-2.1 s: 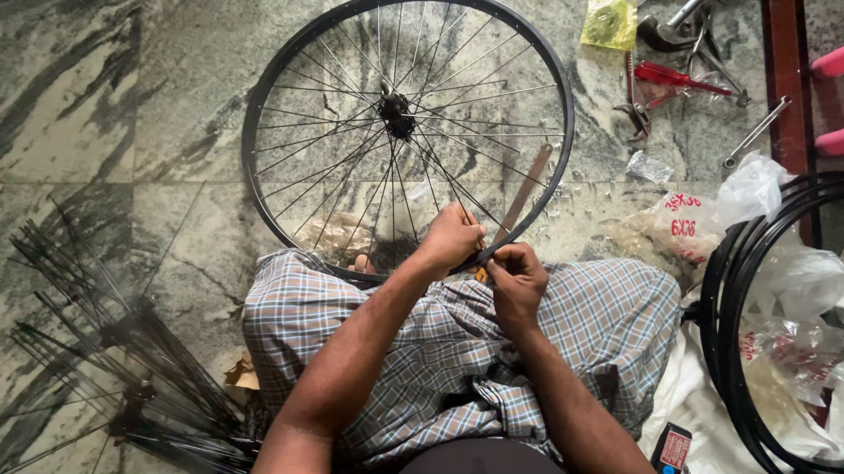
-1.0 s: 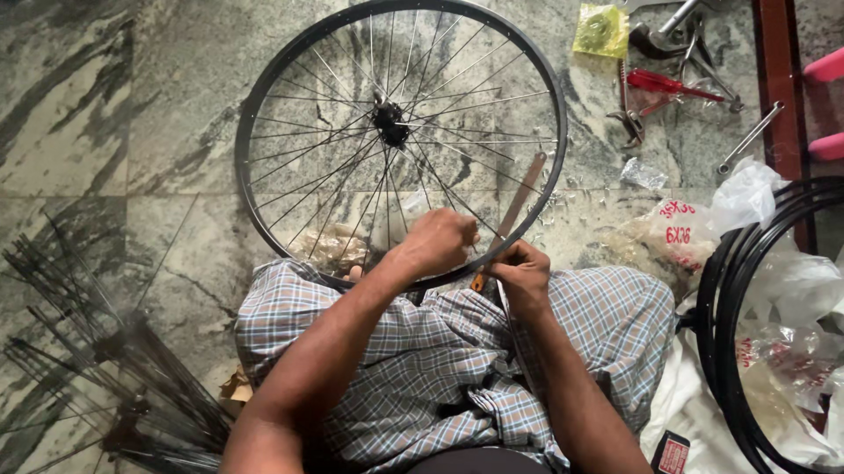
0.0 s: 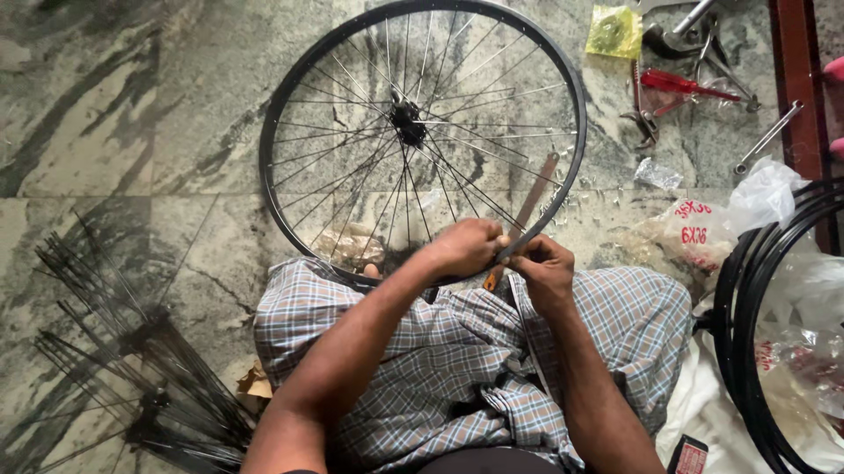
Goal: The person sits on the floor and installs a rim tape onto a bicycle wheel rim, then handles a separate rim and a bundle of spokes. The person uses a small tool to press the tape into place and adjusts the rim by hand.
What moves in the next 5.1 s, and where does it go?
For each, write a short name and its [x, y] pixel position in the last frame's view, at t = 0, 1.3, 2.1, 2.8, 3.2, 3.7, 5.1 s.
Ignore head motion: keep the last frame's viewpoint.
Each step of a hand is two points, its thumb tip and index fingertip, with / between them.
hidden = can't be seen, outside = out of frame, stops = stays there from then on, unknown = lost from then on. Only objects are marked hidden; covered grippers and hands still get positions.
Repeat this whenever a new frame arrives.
left hand: [506, 237]/[493, 253] [502, 232]/[486, 248] [506, 235]/[493, 248] [503, 233]/[484, 246] [488, 249]/[469, 246] [471, 268]/[461, 260] [501, 231]/[496, 244]
right hand: [509, 255]/[513, 249] [508, 258]/[511, 252] [505, 257]/[508, 253] [502, 257]/[506, 253] [493, 272]/[491, 268] [470, 298]/[464, 295] [515, 260]/[515, 253]

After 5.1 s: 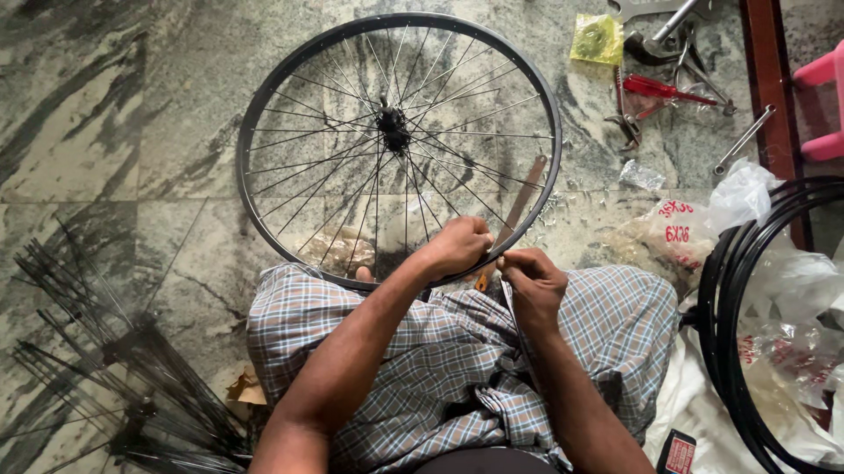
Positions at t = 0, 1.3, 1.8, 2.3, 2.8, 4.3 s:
right hand: [506, 263]/[506, 256] [495, 263]/[502, 257] [498, 258]/[511, 256] [492, 253]/[498, 252] stops

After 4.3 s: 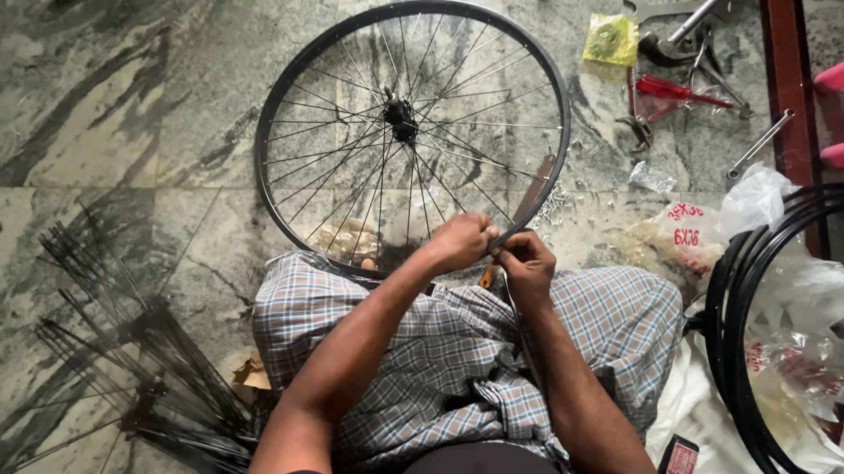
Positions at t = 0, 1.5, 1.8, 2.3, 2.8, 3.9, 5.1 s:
black spoked bicycle wheel: [410, 136] [422, 121] [439, 129] [431, 115] [429, 111] [418, 103] [414, 99]
left hand: [494, 226]/[484, 240] [276, 142]/[259, 127] [292, 133]/[275, 119] [291, 153]/[279, 140] [277, 154]/[286, 149] [288, 137]/[273, 121] [293, 98]/[281, 77]
right hand: [499, 249]/[505, 247] [323, 171]/[314, 146] [305, 141]/[294, 116] [293, 143]/[292, 138] [294, 155]/[293, 147] [288, 126]/[287, 118] [295, 86]/[296, 85]

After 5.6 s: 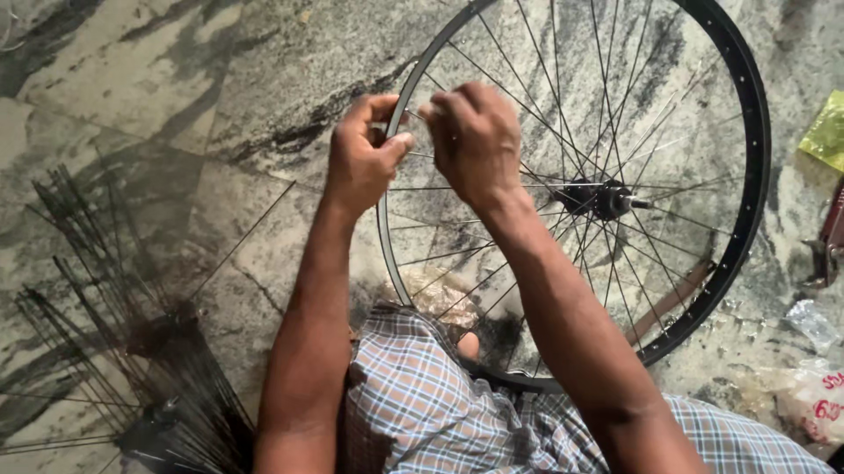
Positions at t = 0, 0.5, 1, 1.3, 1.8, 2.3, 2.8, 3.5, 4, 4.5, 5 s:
black spoked bicycle wheel: [578, 182] [571, 189] [568, 192] [569, 204] [579, 203] [576, 200] [579, 211] [586, 211] [578, 216] [584, 221] [577, 204]
left hand: [410, 132]/[399, 94] [437, 89]/[434, 52] [432, 97]/[435, 68] [432, 108]/[440, 81] [463, 54]/[451, 15] [498, 44]/[489, 37] [486, 56]/[502, 20] [488, 53]/[499, 19] [568, 16]/[557, 22] [542, 5]/[530, 23] outside
right hand: [427, 106]/[438, 104] [469, 83]/[463, 79] [471, 89]/[461, 95] [470, 99]/[467, 96] [517, 63]/[523, 53] [531, 47]/[522, 44] [520, 57]/[512, 51] [548, 83]/[536, 86] [609, 73]/[605, 39] [605, 72]/[592, 42] [656, 142]/[652, 116]

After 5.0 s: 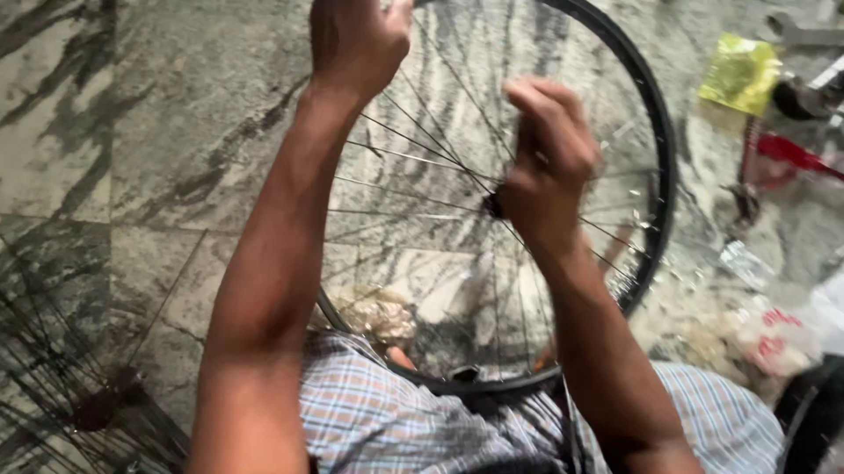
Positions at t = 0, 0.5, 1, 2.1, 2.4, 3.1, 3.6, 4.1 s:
black spoked bicycle wheel: [492, 194] [459, 185] [485, 182] [480, 192] [474, 196] [476, 201] [474, 203] [466, 199]
left hand: [407, 1]/outside [548, 357]/[555, 349] [545, 343]/[543, 337] [518, 326]/[518, 315] [515, 330]/[492, 333] [492, 337]/[473, 343] [517, 320]/[499, 313] [524, 318]/[511, 325]
right hand: [531, 123]/[516, 101] [584, 285]/[597, 276] [577, 290]/[570, 292] [566, 314]/[549, 313] [584, 314]/[561, 316] [579, 323]/[560, 321] [564, 319]/[549, 329] [549, 324]/[531, 329]

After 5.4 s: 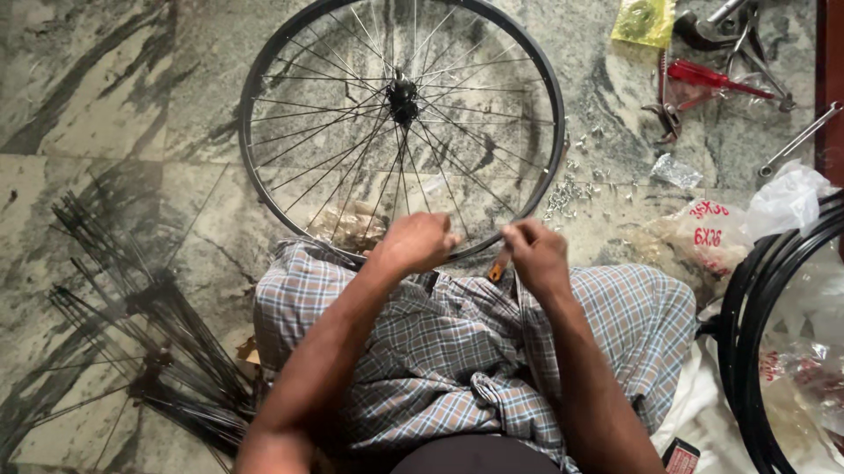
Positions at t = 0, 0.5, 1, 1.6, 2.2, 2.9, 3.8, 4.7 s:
left hand: [460, 235]/[442, 234] [446, 165]/[441, 173] [450, 161]/[441, 167] [474, 247]/[459, 241] [497, 234]/[484, 237] [495, 209]/[489, 216] [500, 211]/[485, 201] [491, 220]/[477, 212]
right hand: [509, 230]/[507, 238] [441, 149]/[446, 138] [444, 230]/[451, 222] [548, 213]/[562, 181] [576, 199]/[572, 194] [571, 209]/[575, 206] [505, 246]/[508, 242] [502, 245]/[508, 242]

